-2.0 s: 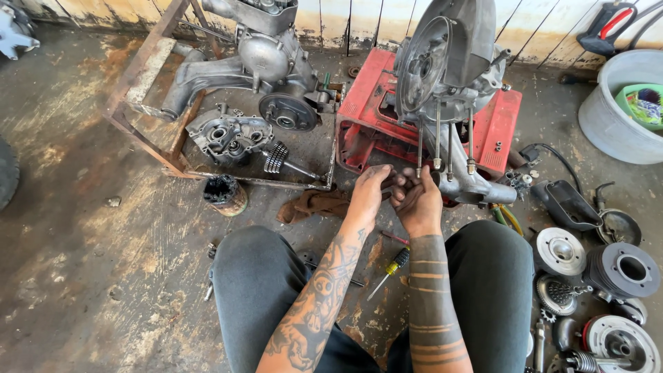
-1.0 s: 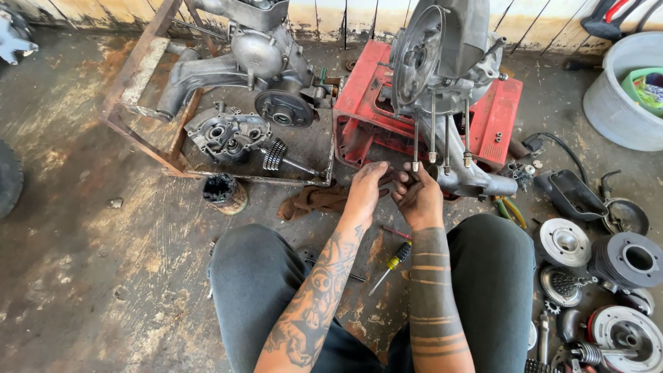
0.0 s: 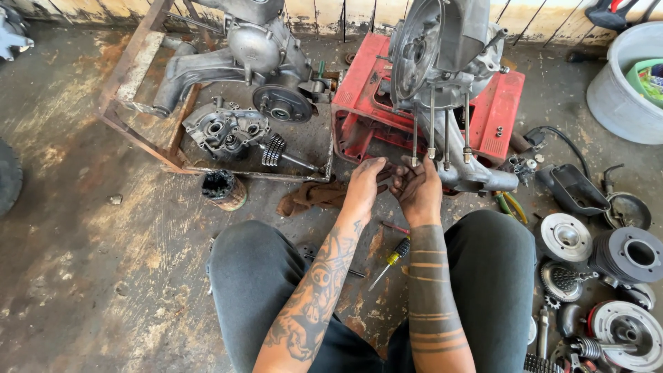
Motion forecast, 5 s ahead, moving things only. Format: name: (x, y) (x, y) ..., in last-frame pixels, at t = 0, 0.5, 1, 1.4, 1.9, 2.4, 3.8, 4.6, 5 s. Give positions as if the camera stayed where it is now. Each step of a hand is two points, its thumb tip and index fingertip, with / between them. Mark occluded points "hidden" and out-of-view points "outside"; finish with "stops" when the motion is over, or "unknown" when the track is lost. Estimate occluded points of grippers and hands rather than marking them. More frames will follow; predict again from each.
brown rag: (313, 197) (313, 197) (313, 197) (304, 175) (337, 218) outside outside (644, 17) outside
silver engine crankcase with long studs: (446, 62) (446, 62) (446, 62) (446, 62) (446, 62) (446, 62) (479, 58) stops
left hand: (380, 159)/(383, 158) (341, 148)/(347, 149) (284, 188)/(289, 184) (309, 201)/(319, 200) (280, 199)/(298, 199) (408, 247)/(428, 260) (495, 39)/outside (479, 32)/outside (482, 30)/outside
right hand: (430, 153)/(406, 160) (409, 171)/(396, 178) (343, 217)/(349, 193) (330, 202)/(331, 187) (290, 222)/(309, 226) (416, 286)/(423, 241) (464, 164)/(479, 144) (512, 46)/(525, 33) (477, 118)/(476, 105)

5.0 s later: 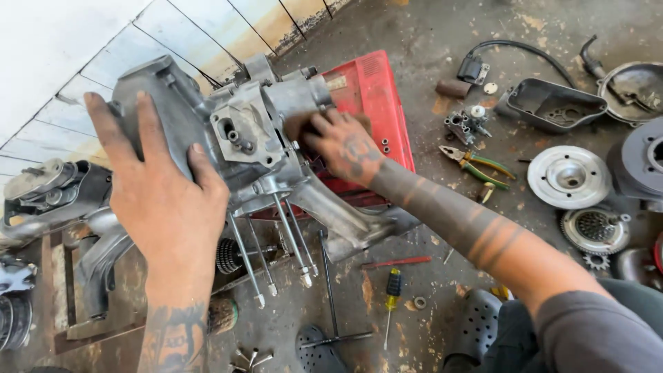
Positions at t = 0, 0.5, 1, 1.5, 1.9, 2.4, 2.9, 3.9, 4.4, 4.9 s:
brown rag: (307, 125) (310, 40) (359, 75) (373, 214) outside (282, 352) (402, 354) (361, 262) (361, 282) outside
silver engine crankcase with long studs: (238, 140) (239, 130) (244, 130) (240, 133) (230, 130) (238, 144) (230, 139) (196, 131) (197, 140) (193, 155)
left hand: (186, 148)/(139, 94) (192, 148)/(146, 94) (197, 149)/(162, 101) (201, 148)/(159, 105) (199, 154)/(154, 99) (203, 155)/(167, 107) (201, 143)/(141, 90) (145, 136)/(108, 75) (147, 147)/(109, 91) (148, 150)/(40, 121)
right hand: (320, 154)/(308, 141) (292, 92)/(281, 77) (307, 140)/(296, 119) (345, 224)/(327, 218) (332, 227)/(320, 208) (341, 240)/(330, 229) (443, 254)/(443, 233) (393, 249)/(396, 244) (389, 253)/(395, 239) (404, 258)/(405, 243)

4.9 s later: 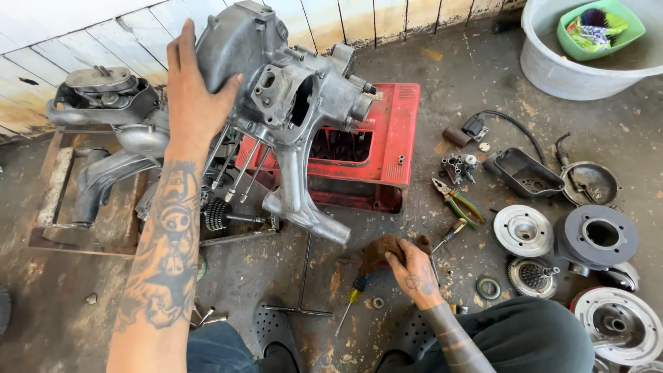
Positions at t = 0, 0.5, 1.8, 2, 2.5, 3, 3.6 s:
brown rag: (390, 252) (388, 252) (327, 221) (352, 237) (311, 202) (355, 272) (401, 250)
silver engine crankcase with long studs: (278, 93) (274, 92) (243, 134) (248, 137) (257, 115) (280, 102) (289, 104)
left hand: (237, 80)/(188, 20) (216, 164)/(147, 108) (231, 206)/(187, 160) (227, 201)/(182, 158) (231, 194)/(195, 153) (239, 203)/(204, 157) (240, 215)/(193, 170)
right hand: (390, 257)/(393, 247) (391, 253)/(394, 256) (302, 247)/(297, 228) (329, 247)/(329, 233) (282, 228)/(300, 197) (362, 240)/(359, 243) (410, 271)/(410, 251)

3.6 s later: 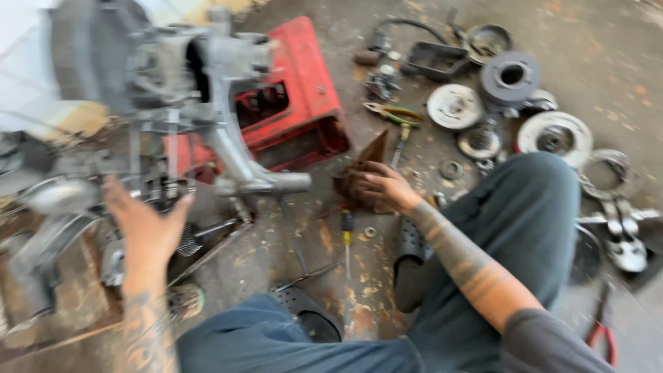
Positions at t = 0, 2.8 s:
brown rag: (362, 174) (366, 189)
left hand: (187, 201)/(115, 180) (156, 282)/(167, 255)
right hand: (370, 177)/(364, 165) (453, 221)/(469, 186)

